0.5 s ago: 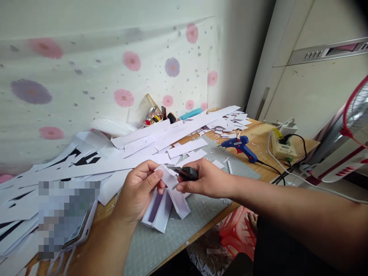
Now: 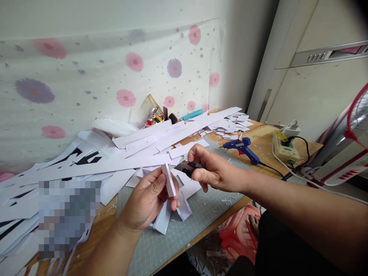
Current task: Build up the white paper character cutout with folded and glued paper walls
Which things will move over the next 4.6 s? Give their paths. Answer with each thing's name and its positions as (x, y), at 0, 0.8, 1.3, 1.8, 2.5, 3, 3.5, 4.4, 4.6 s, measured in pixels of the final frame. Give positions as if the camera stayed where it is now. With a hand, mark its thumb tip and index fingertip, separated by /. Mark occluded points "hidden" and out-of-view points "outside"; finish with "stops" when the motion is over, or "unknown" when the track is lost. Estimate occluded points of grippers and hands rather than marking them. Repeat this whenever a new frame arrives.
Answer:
small white paper piece: (169, 180) (170, 189) (163, 182) (164, 184) (163, 181) (158, 175) (163, 179) (165, 176) (167, 177)
black utility knife: (190, 168) (185, 178) (179, 193) (181, 185) (179, 181) (177, 202) (180, 179) (190, 176) (189, 178)
left hand: (168, 173)/(172, 187) (170, 179)/(174, 193) (167, 173)/(167, 191) (168, 176)/(166, 190) (165, 173)/(166, 182) (162, 168)/(161, 187) (166, 173)/(165, 185) (167, 170)/(169, 180) (169, 172)/(172, 182)
right hand: (189, 177)/(193, 167) (179, 182)/(192, 184) (176, 199)/(189, 194) (174, 190)/(188, 190) (172, 184)/(187, 185) (170, 208)/(182, 203) (172, 184)/(187, 186) (190, 187)/(177, 175) (188, 190)/(180, 177)

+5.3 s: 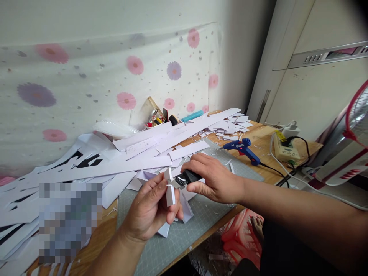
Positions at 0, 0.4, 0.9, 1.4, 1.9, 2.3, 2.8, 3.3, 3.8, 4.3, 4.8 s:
small white paper piece: (170, 187) (171, 187) (173, 187) (177, 185) (172, 184) (171, 185) (165, 181) (164, 184) (163, 182) (104, 179) (115, 178)
black utility knife: (188, 178) (188, 170) (192, 163) (197, 160) (190, 173) (187, 179) (188, 194) (193, 175) (193, 169) (196, 160) (187, 165)
left hand: (170, 180)/(176, 187) (172, 182)/(173, 202) (178, 180)/(178, 184) (176, 182)/(175, 184) (176, 175)/(173, 182) (173, 177)/(172, 183) (170, 173)/(167, 178) (165, 181)/(162, 185) (164, 175)/(162, 178) (101, 188)/(106, 175) (71, 205)/(81, 198)
right hand: (186, 193)/(181, 176) (184, 180)/(181, 169) (179, 178)/(183, 173) (182, 175)/(188, 174) (186, 180)/(194, 181) (181, 186)/(189, 185) (185, 208)/(192, 202) (187, 177)/(198, 185) (187, 171)/(196, 179) (190, 163)/(193, 172) (184, 163)/(183, 171)

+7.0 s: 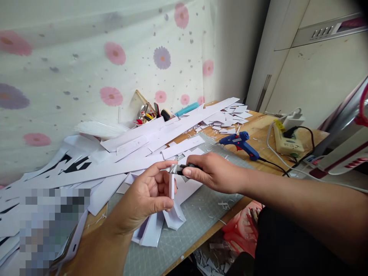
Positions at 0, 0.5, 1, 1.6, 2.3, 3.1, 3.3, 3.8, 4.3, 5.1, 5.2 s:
small white paper piece: (172, 186) (171, 184) (172, 183) (170, 177) (169, 175) (163, 173) (167, 174) stops
black utility knife: (186, 169) (187, 174) (186, 172) (185, 184) (184, 182) (181, 193) (182, 175) (181, 183) (182, 188) (190, 177) (190, 177)
left hand: (177, 202)/(176, 165) (175, 201)/(175, 164) (176, 201)/(176, 165) (174, 196)/(173, 161) (175, 193)/(171, 160) (171, 189)/(166, 158) (173, 192)/(169, 160) (173, 193)/(169, 161) (172, 191)/(167, 160) (177, 193)/(168, 161) (176, 193)/(168, 162)
right hand: (180, 172)/(194, 176) (180, 178)/(194, 183) (178, 176)/(195, 182) (172, 187)/(195, 192) (172, 185)/(194, 194) (171, 191)/(192, 200) (172, 179)/(192, 187) (168, 182)/(191, 193) (170, 195)/(193, 200) (184, 192)/(184, 172) (184, 192)/(184, 171)

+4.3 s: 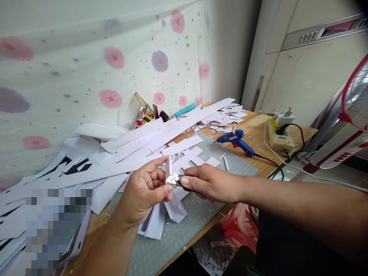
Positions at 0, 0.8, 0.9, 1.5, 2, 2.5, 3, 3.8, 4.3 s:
small white paper piece: (168, 170) (169, 171) (170, 171) (170, 175) (170, 176) (174, 179) (169, 169) (169, 195) (170, 195)
black utility knife: (183, 181) (190, 171) (190, 171) (191, 167) (191, 163) (194, 152) (191, 160) (197, 164) (201, 167)
left hand: (174, 185)/(168, 158) (179, 186)/(169, 158) (178, 186)/(169, 159) (178, 190)/(170, 162) (179, 192)/(171, 163) (180, 194)/(173, 163) (171, 180)/(168, 158) (167, 190)/(166, 186) (172, 196)/(161, 205)
right hand: (172, 186)/(194, 192) (185, 183)/(184, 168) (185, 184)/(185, 167) (184, 179)/(188, 165) (184, 176)/(188, 161) (185, 156)/(191, 153) (192, 166)/(191, 161) (168, 190)/(172, 189) (171, 199)/(173, 198)

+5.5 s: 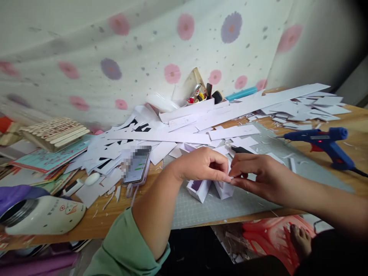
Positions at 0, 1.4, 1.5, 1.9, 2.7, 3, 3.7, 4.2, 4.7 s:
small white paper piece: (230, 179) (227, 190) (226, 190) (227, 191) (242, 146) (223, 139) (227, 132) (230, 133) (221, 129)
thin white paper sliver: hidden hidden hidden hidden hidden (268, 156) (327, 225) (294, 210) (294, 210)
left hand: (234, 183)/(223, 181) (123, 187)/(125, 177) (126, 185)/(127, 176) (128, 183)/(127, 174) (243, 151)/(226, 158) (230, 138)/(223, 147) (232, 122)/(232, 134) (238, 123)/(232, 135) (231, 130)/(214, 137)
right hand: (231, 182)/(230, 187) (230, 187)/(229, 191) (230, 187)/(229, 191) (230, 187)/(229, 190) (251, 140)/(253, 144) (265, 126)/(264, 137) (300, 209)/(294, 209) (301, 215)/(287, 229) (263, 162)/(257, 156)

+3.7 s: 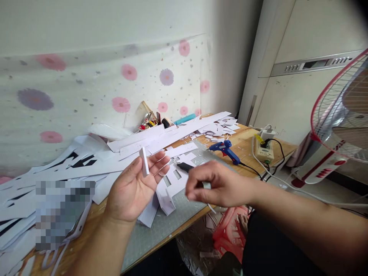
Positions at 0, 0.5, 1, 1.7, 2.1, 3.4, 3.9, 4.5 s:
small white paper piece: (144, 162) (143, 163) (152, 157) (150, 164) (153, 169) (153, 171) (154, 173) (155, 174)
black utility knife: (189, 169) (189, 169) (188, 168) (182, 167) (179, 180) (179, 175) (176, 185) (177, 185)
left hand: (146, 155)/(150, 163) (147, 156)/(147, 164) (157, 157)/(150, 163) (151, 162)/(154, 169) (155, 166)/(157, 178) (156, 170)/(157, 177) (156, 171)/(157, 183) (157, 173)/(158, 183)
right hand: (188, 203)/(188, 205) (205, 207)/(198, 222) (192, 174)/(191, 170) (180, 174)/(172, 167) (167, 192)/(174, 181) (168, 185)/(178, 177) (163, 197)/(174, 185) (165, 197)/(176, 184)

